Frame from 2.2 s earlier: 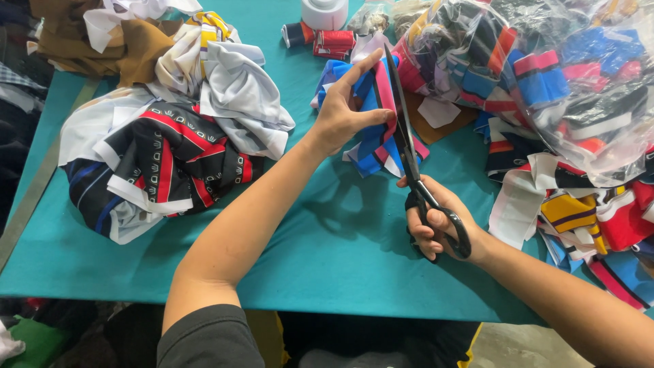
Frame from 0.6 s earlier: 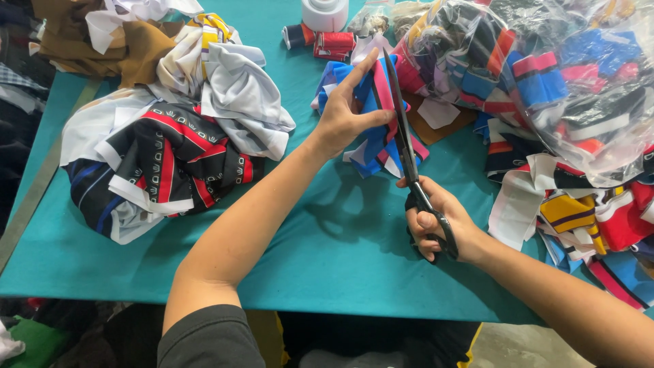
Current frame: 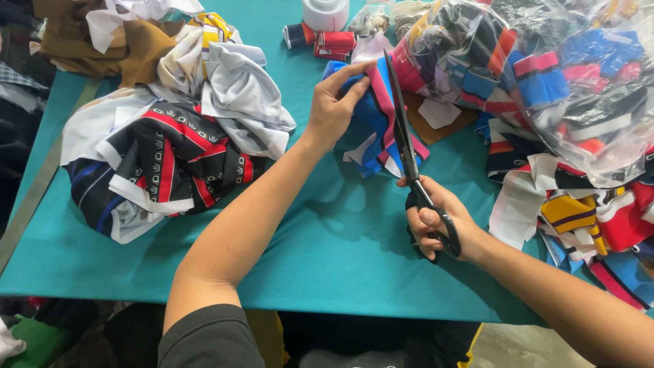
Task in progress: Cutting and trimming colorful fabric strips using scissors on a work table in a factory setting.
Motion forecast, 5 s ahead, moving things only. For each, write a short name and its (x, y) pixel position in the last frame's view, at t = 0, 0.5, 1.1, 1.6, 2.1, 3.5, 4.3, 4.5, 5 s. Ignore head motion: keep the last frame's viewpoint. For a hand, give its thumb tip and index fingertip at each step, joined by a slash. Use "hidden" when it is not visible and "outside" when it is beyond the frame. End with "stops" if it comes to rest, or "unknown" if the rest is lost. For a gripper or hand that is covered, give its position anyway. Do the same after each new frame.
left hand: (369, 81)/(375, 62) (387, 103)/(383, 89) (395, 105)/(386, 97) (386, 98)/(384, 72) (385, 101)/(373, 54) (395, 119)/(380, 54) (397, 123)/(380, 54) (384, 93)/(378, 54) (389, 110)/(378, 53)
right hand: (423, 213)/(396, 187) (423, 212)/(396, 187) (423, 208)/(396, 184) (429, 207)/(395, 185) (429, 208)/(395, 186) (418, 213)/(397, 187) (406, 212)/(395, 187) (405, 212)/(395, 188) (417, 216)/(397, 188)

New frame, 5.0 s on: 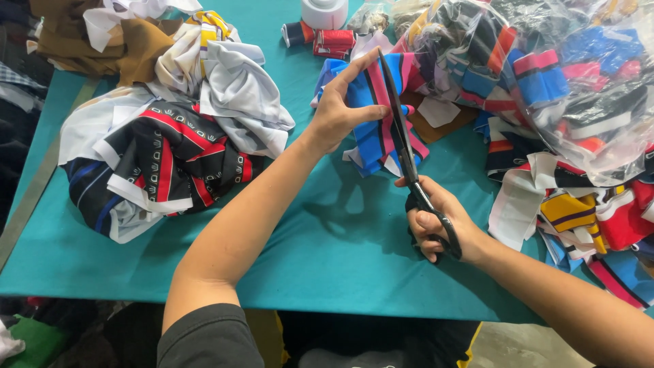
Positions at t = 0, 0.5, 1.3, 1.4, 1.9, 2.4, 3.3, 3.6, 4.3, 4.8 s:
large black-handled scissors: (408, 166) (407, 165) (409, 164) (408, 166) (407, 165) (407, 166) (407, 166) (408, 167) (438, 171) (460, 150)
left hand: (389, 109)/(378, 52) (391, 113)/(378, 50) (389, 110)/(379, 50) (389, 111)/(379, 49) (382, 97)/(375, 48) (388, 109)/(376, 50) (389, 111)/(378, 50) (391, 117)/(379, 52) (338, 64)/(357, 61) (358, 81)/(366, 70)
right hand: (417, 215)/(397, 187) (405, 214)/(396, 189) (409, 215)/(397, 188) (407, 214)/(397, 190) (407, 217)/(396, 191) (403, 214)/(395, 190) (404, 216)/(397, 192) (405, 215)/(397, 192) (448, 235)/(458, 184) (468, 211)/(496, 154)

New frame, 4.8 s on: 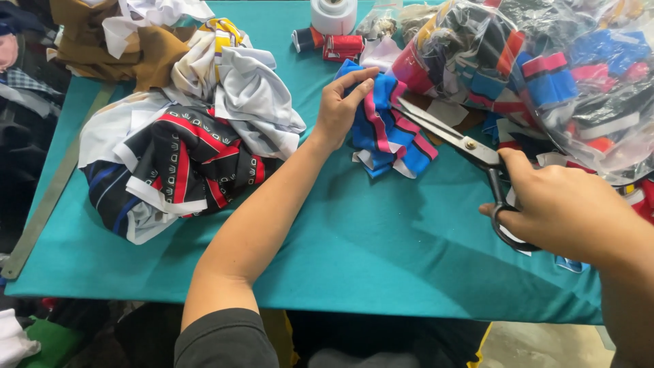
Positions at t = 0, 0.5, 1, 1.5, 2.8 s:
large black-handled scissors: (473, 148) (443, 106) (417, 125) (468, 102) (373, 166)
blue fabric strip with pink and black stripes: (386, 123) (383, 122) (383, 128) (390, 122) (413, 117)
left hand: (371, 82)/(379, 72) (372, 88)/(384, 77) (372, 99)/(389, 76) (384, 106)/(398, 83) (413, 125)/(430, 94)
right hand: (482, 208)/(509, 152) (432, 167)/(452, 113) (422, 162)/(432, 122) (454, 138)/(484, 101) (401, 187)/(396, 153)

